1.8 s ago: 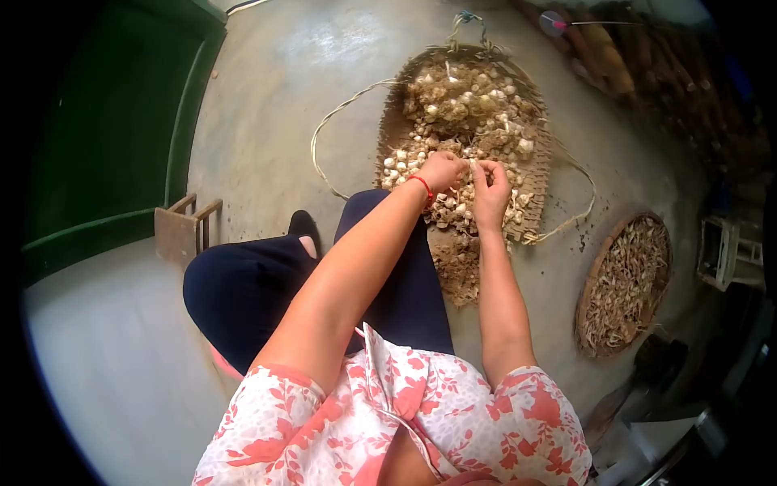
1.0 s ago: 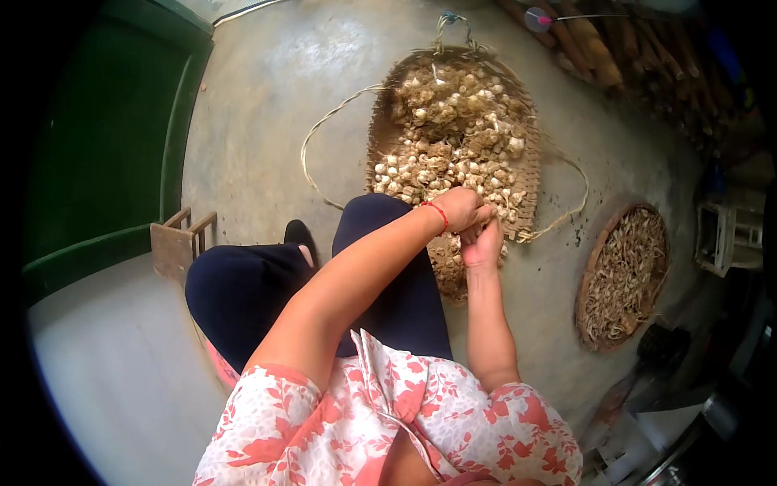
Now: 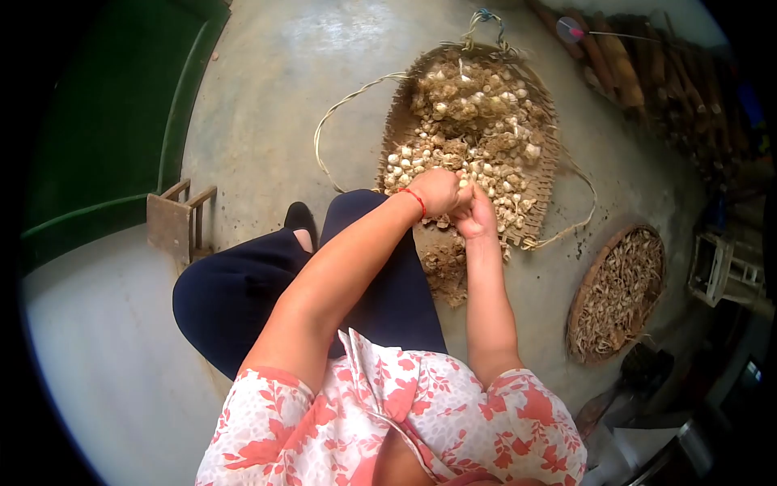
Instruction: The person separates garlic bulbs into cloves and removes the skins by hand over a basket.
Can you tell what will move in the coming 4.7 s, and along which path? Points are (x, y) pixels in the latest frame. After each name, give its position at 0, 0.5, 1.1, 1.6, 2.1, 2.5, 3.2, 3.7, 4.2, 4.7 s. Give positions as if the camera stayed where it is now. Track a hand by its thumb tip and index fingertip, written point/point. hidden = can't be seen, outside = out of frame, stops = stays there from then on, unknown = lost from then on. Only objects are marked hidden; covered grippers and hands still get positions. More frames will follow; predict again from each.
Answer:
garlic bulb: (464, 183) (429, 149) hidden hidden hidden hidden hidden hidden hidden hidden
garlic bulb: hidden (479, 169) (473, 152) (490, 163) (484, 161) (463, 175) hidden hidden hidden hidden
garlic bulb: hidden hidden hidden hidden hidden hidden (471, 144) (491, 152) (492, 157) (495, 162)
left hand: (467, 188)/(449, 191) (441, 144)/(426, 164) (473, 142)/(465, 165) (483, 147)/(479, 168) (485, 160)/(470, 183) (471, 185)/(457, 189) (448, 139)/(447, 149) (493, 138)/(489, 158) (493, 158)/(482, 152) (486, 140)/(483, 146)
right hand: (467, 175)/(457, 175) (480, 161)/(476, 166) (471, 161)/(470, 156) (494, 154)/(485, 158) (485, 163)/(474, 164) (494, 230)/(487, 233) (481, 140)/(475, 137) (496, 150)/(491, 153) (503, 154)/(492, 158) (526, 156)/(509, 156)

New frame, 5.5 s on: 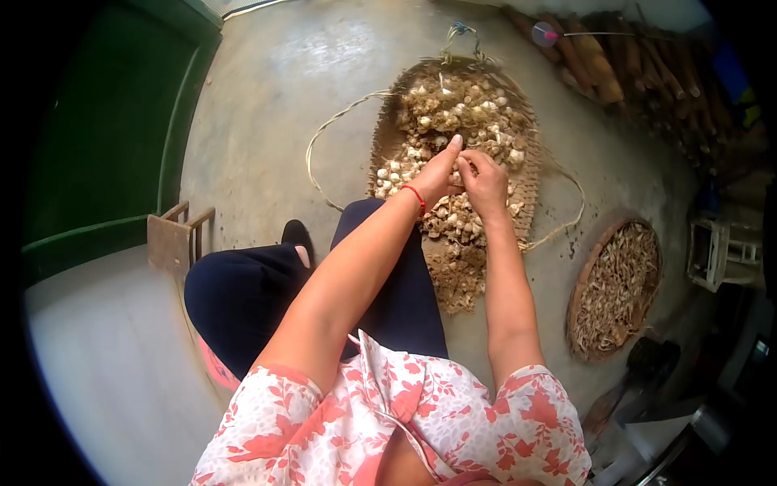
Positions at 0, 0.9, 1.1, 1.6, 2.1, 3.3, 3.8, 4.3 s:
garlic bulb: (460, 163) (485, 169) (490, 169) (481, 157) (464, 178) (410, 151) hidden hidden
garlic bulb: hidden hidden hidden hidden hidden (494, 148) (474, 163) (479, 167)
left hand: (455, 133)/(459, 151) (461, 152)/(462, 160) (484, 159)/(479, 192) (476, 151)/(481, 174) (464, 151)/(465, 169) (409, 159)/(398, 147) (480, 164)/(469, 164) (480, 160)/(463, 188)
right hand: (459, 161)/(461, 150) (502, 159)/(490, 154) (497, 163)/(486, 162) (487, 145)/(479, 156) (469, 182)/(467, 179) (488, 146)/(491, 150) (475, 175)/(482, 157) (479, 164)/(476, 162)

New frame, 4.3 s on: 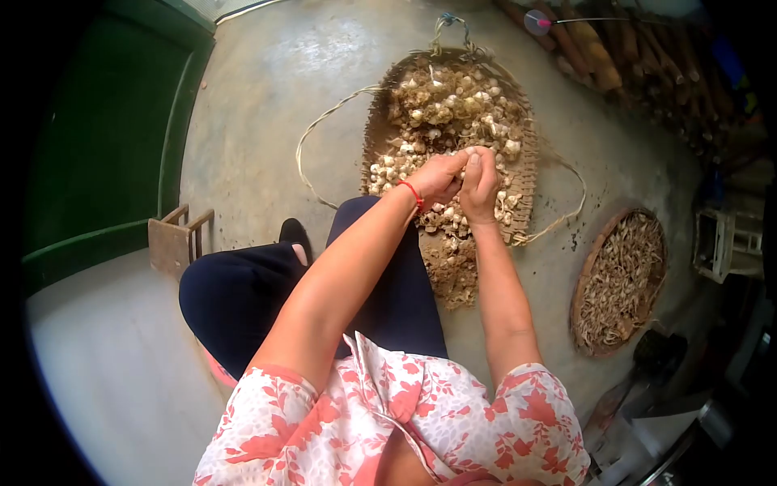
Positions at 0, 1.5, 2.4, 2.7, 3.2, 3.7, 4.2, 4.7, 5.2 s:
garlic bulb: (469, 158) (479, 184) (403, 147) hidden hidden hidden hidden hidden hidden
garlic bulb: hidden hidden hidden (462, 143) (471, 166) (466, 173) (427, 154) hidden hidden
garlic bulb: hidden hidden hidden hidden hidden hidden hidden (510, 143) (475, 165)
left hand: (470, 151)/(453, 180) (471, 176)/(466, 178) (410, 152)/(398, 149) (415, 150)/(416, 152) (467, 175)/(461, 163) (469, 169)/(468, 166) (441, 174)/(426, 153) (433, 165)/(432, 167) (472, 159)/(471, 167)
right hand: (468, 154)/(466, 153) (495, 175)/(479, 170) (476, 153)/(479, 154) (460, 140)/(460, 142) (471, 160)/(468, 164) (493, 196)/(487, 207) (508, 169)/(518, 156) (504, 142)/(509, 137) (466, 179)/(477, 153)

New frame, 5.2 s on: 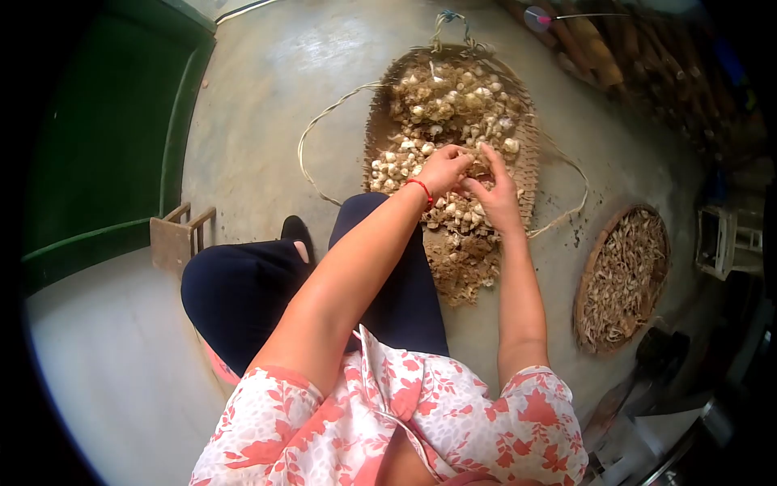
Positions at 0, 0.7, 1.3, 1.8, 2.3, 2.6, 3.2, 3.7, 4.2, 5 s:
garlic bulb: (476, 159) (461, 149) (468, 153) (460, 143) (465, 148) (449, 149) (436, 155) (442, 157) (444, 162) (410, 143)
left hand: (473, 154)/(473, 161) (454, 130)/(454, 147) (476, 148)/(467, 155) (454, 130)/(452, 162) (454, 132)/(457, 153) (438, 133)/(444, 146) (434, 142)/(439, 147) (436, 138)/(445, 149) (436, 140)/(439, 152) (415, 145)/(399, 150)
right hand: (467, 174)/(478, 147) (470, 143)/(459, 144) (484, 146)/(465, 148) (456, 145)/(457, 148) (467, 128)/(459, 138) (469, 135)/(461, 145) (473, 239)/(481, 228) (488, 146)/(482, 147) (450, 163)/(451, 167) (472, 229)/(475, 230)

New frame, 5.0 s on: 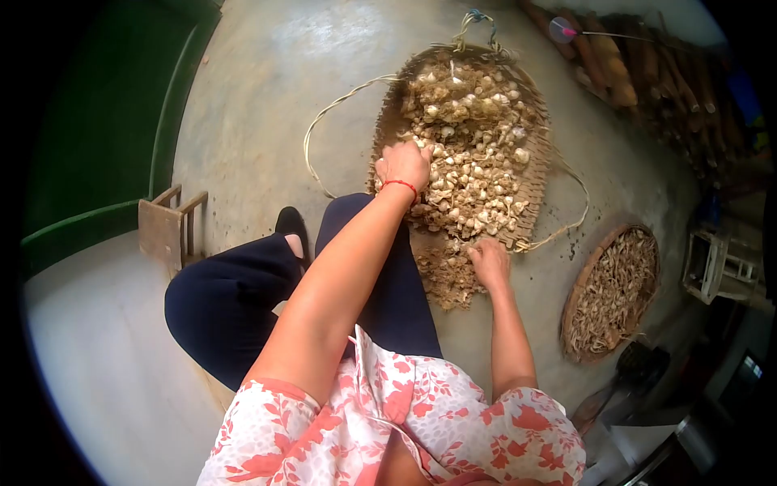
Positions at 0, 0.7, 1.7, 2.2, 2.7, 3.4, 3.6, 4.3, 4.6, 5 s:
garlic bulb: hidden hidden hidden hidden hidden (479, 166) (493, 193) (491, 190) (485, 209) hidden
left hand: (429, 149)/(411, 152) (432, 173)/(423, 173) (442, 159)/(442, 159) (424, 159)/(420, 151) (426, 172)/(425, 172) (462, 181)/(456, 177) (469, 194)/(463, 189) (486, 182)/(486, 182) (479, 211)/(478, 208) (459, 237)/(444, 225)
right hand: (476, 238)/(478, 239) (463, 143)/(463, 141) (473, 188)/(472, 191) (466, 143)/(463, 137) (437, 137)/(458, 132) (488, 160)/(482, 155) (496, 182)/(490, 177) (493, 193)/(493, 183) (484, 217)/(484, 212) (476, 206)/(480, 198)

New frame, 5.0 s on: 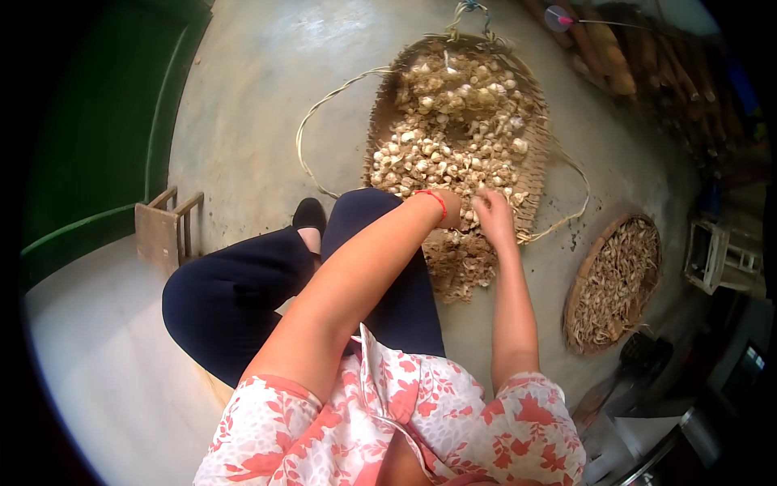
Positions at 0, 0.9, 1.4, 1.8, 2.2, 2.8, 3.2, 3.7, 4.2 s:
garlic bulb: hidden (425, 123) (491, 172) (527, 209) (525, 201) (490, 175) (449, 150) (410, 137) hidden
garlic bulb: hidden hidden hidden hidden hidden hidden hidden (508, 128) (459, 176)
left hand: (458, 230)/(442, 218) (431, 211)/(416, 207) (457, 220)/(449, 210) (481, 348)/(492, 310) (533, 218)/(501, 228) (498, 170)/(480, 184) (452, 142)/(447, 169) (419, 135)/(402, 137) (444, 141)/(426, 140)
right hand: (475, 198)/(479, 190) (415, 128)/(427, 124) (495, 152)/(486, 155) (521, 168)/(507, 167) (525, 191)/(522, 187) (494, 169)/(480, 163) (485, 191)/(471, 195) (499, 132)/(520, 116) (466, 188)/(466, 176)

